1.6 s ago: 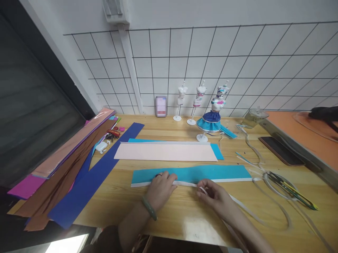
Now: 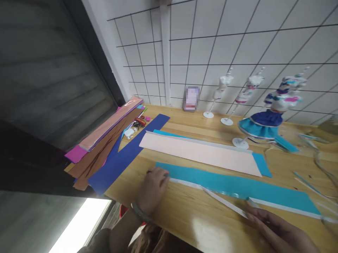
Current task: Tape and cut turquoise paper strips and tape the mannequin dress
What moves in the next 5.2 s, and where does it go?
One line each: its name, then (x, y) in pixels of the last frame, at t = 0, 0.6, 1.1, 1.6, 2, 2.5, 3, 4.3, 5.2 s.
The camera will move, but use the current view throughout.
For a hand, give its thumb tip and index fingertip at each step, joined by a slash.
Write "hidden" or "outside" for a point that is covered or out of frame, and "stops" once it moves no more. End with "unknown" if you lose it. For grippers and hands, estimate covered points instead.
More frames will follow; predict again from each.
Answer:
turquoise paper strip: (228, 184) (228, 184) (226, 186) (224, 187) (223, 186) (220, 182) (219, 182) (224, 181) (224, 181)
white ribbon trim: (224, 202) (222, 207) (221, 201) (220, 197) (220, 197) (218, 192) (217, 190) (218, 191) (231, 211)
left hand: (168, 179)/(171, 178) (153, 175)/(153, 178) (155, 174)/(155, 177) (152, 178)/(149, 173) (152, 177)/(151, 172) (152, 178)/(151, 172) (152, 177)/(151, 172) (182, 182)/(185, 179) (239, 202)/(246, 204)

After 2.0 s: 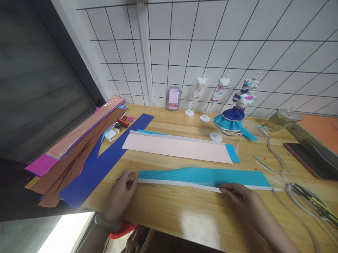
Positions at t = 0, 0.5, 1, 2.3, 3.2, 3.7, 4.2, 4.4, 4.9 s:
white ribbon trim: (201, 187) (199, 183) (199, 182) (200, 182) (210, 198) (212, 196) (213, 194) stops
white tape backing strip: (301, 221) (301, 221) (301, 221) (301, 221) (301, 221) outside (287, 198) (301, 203) outside
left hand: (136, 179)/(135, 174) (137, 179)/(136, 174) (137, 179)/(136, 174) (167, 178)/(169, 176) (216, 188)/(222, 189) (217, 187)/(220, 189) (218, 186)/(219, 188) stops
right hand: (223, 190)/(220, 190) (220, 184)/(217, 184) (218, 182)/(216, 185) (219, 182)/(216, 185) (223, 206)/(212, 202) (239, 195)/(233, 201) (291, 204)/(281, 202) (315, 213)/(306, 212) (244, 206)/(241, 192)

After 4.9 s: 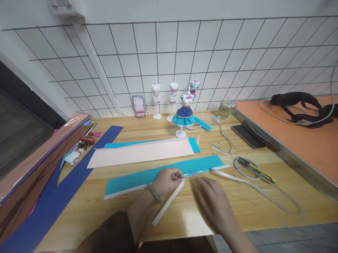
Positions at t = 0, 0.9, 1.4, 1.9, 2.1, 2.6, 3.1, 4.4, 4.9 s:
white ribbon trim: (179, 188) (181, 174) (184, 173) (189, 171) (189, 171) (189, 170) (191, 170) (180, 174) (180, 178)
white tape backing strip: (259, 190) (259, 190) (259, 190) (259, 190) (259, 190) (259, 190) (259, 190) (259, 190) (246, 161)
left hand: (182, 180)/(184, 180) (181, 178)/(182, 172) (183, 178)/(188, 174) (186, 180)/(190, 175) (186, 179)/(191, 175) (186, 180)/(190, 177) (188, 181)/(191, 177) (205, 174)/(208, 174) (209, 175)/(210, 172)
right hand: (201, 191)/(198, 178) (198, 173)/(195, 171) (204, 171)/(202, 172) (209, 170)/(207, 170) (209, 169)/(207, 171) (209, 169)/(207, 171) (209, 169)/(207, 171) (237, 168)/(233, 171) (265, 166)/(277, 159)

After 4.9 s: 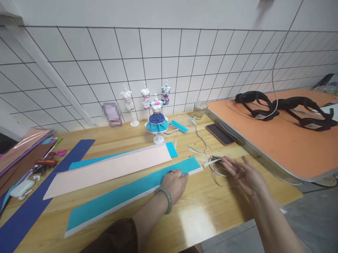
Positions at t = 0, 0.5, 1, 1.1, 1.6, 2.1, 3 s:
turquoise paper strip: (144, 187) (144, 187) (144, 187) (144, 187) (144, 187) (144, 184) (133, 200)
white ribbon trim: (146, 193) (146, 193) (146, 193) (146, 193) (146, 193) (132, 211) outside
white tape backing strip: (217, 162) (251, 199) stops
left hand: (185, 181)/(188, 177) (188, 182)/(190, 174) (188, 182)/(189, 175) (188, 183)/(189, 175) (152, 193)/(156, 179) (84, 219)/(81, 213) outside/(59, 226)
right hand: (232, 163)/(242, 155) (196, 184)/(192, 168) (203, 181)/(199, 167) (203, 181)/(199, 167) (211, 184)/(206, 173) (205, 197)/(202, 187) (220, 181)/(218, 173)

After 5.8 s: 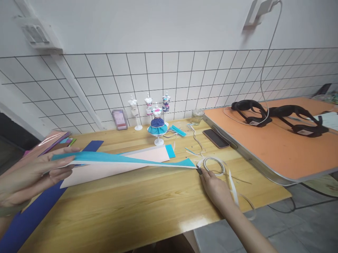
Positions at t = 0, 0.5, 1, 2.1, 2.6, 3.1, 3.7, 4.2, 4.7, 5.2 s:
turquoise paper strip: hidden hidden hidden (112, 212) (110, 202) (109, 173) (114, 175) (108, 168) (108, 170) (110, 160)
white ribbon trim: hidden hidden hidden (114, 220) (115, 207) (117, 169) (120, 171) (114, 165) (113, 167) (115, 158)
yellow and black thread snips: (201, 173) (201, 173) (207, 169) (171, 167) (146, 141) (96, 100) (106, 122) (86, 113) (82, 121) (131, 187)
right hand: (204, 177)/(202, 169) (203, 176)/(200, 171) (207, 173)/(205, 167) (169, 171)/(174, 173) (144, 145)/(149, 146) (100, 107)/(104, 107) (110, 130)/(111, 129) (86, 123)/(89, 120) (81, 128)/(89, 127) (135, 182)/(143, 194)

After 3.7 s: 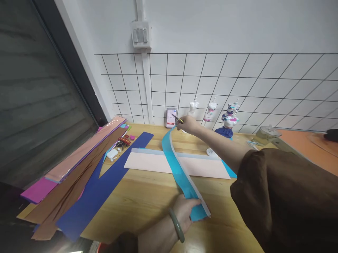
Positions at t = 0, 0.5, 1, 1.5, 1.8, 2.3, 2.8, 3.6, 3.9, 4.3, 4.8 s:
turquoise paper strip: (179, 174) (179, 167) (179, 168) (172, 157) (172, 159) (173, 160) (174, 161) (172, 160) (168, 158) (167, 158) (174, 163)
white ribbon trim: (185, 173) (185, 165) (184, 167) (177, 156) (177, 157) (178, 158) (178, 159) (176, 158) (172, 156) (171, 156) (178, 161)
yellow and black thread snips: (178, 119) (171, 107) (169, 115) (210, 199) (202, 197) (200, 197) (200, 198) (196, 205) (199, 194) (207, 190) (205, 193)
left hand: (204, 201)/(203, 201) (206, 204)/(205, 200) (206, 197)/(205, 196) (192, 182)/(187, 179) (191, 186)/(186, 182) (193, 189)/(187, 184) (193, 189)/(187, 185) (192, 186)/(186, 181) (185, 172)/(182, 168) (188, 178)/(185, 177) (189, 178)/(189, 178)
right hand: (177, 127)/(177, 127) (165, 117)/(165, 114) (164, 121)/(164, 121) (211, 194)/(214, 210) (200, 190)/(201, 203) (198, 192)/(198, 203) (197, 193)/(199, 204) (198, 204)/(205, 213) (199, 192)/(199, 202) (201, 178)/(197, 188) (198, 179)/(194, 190)

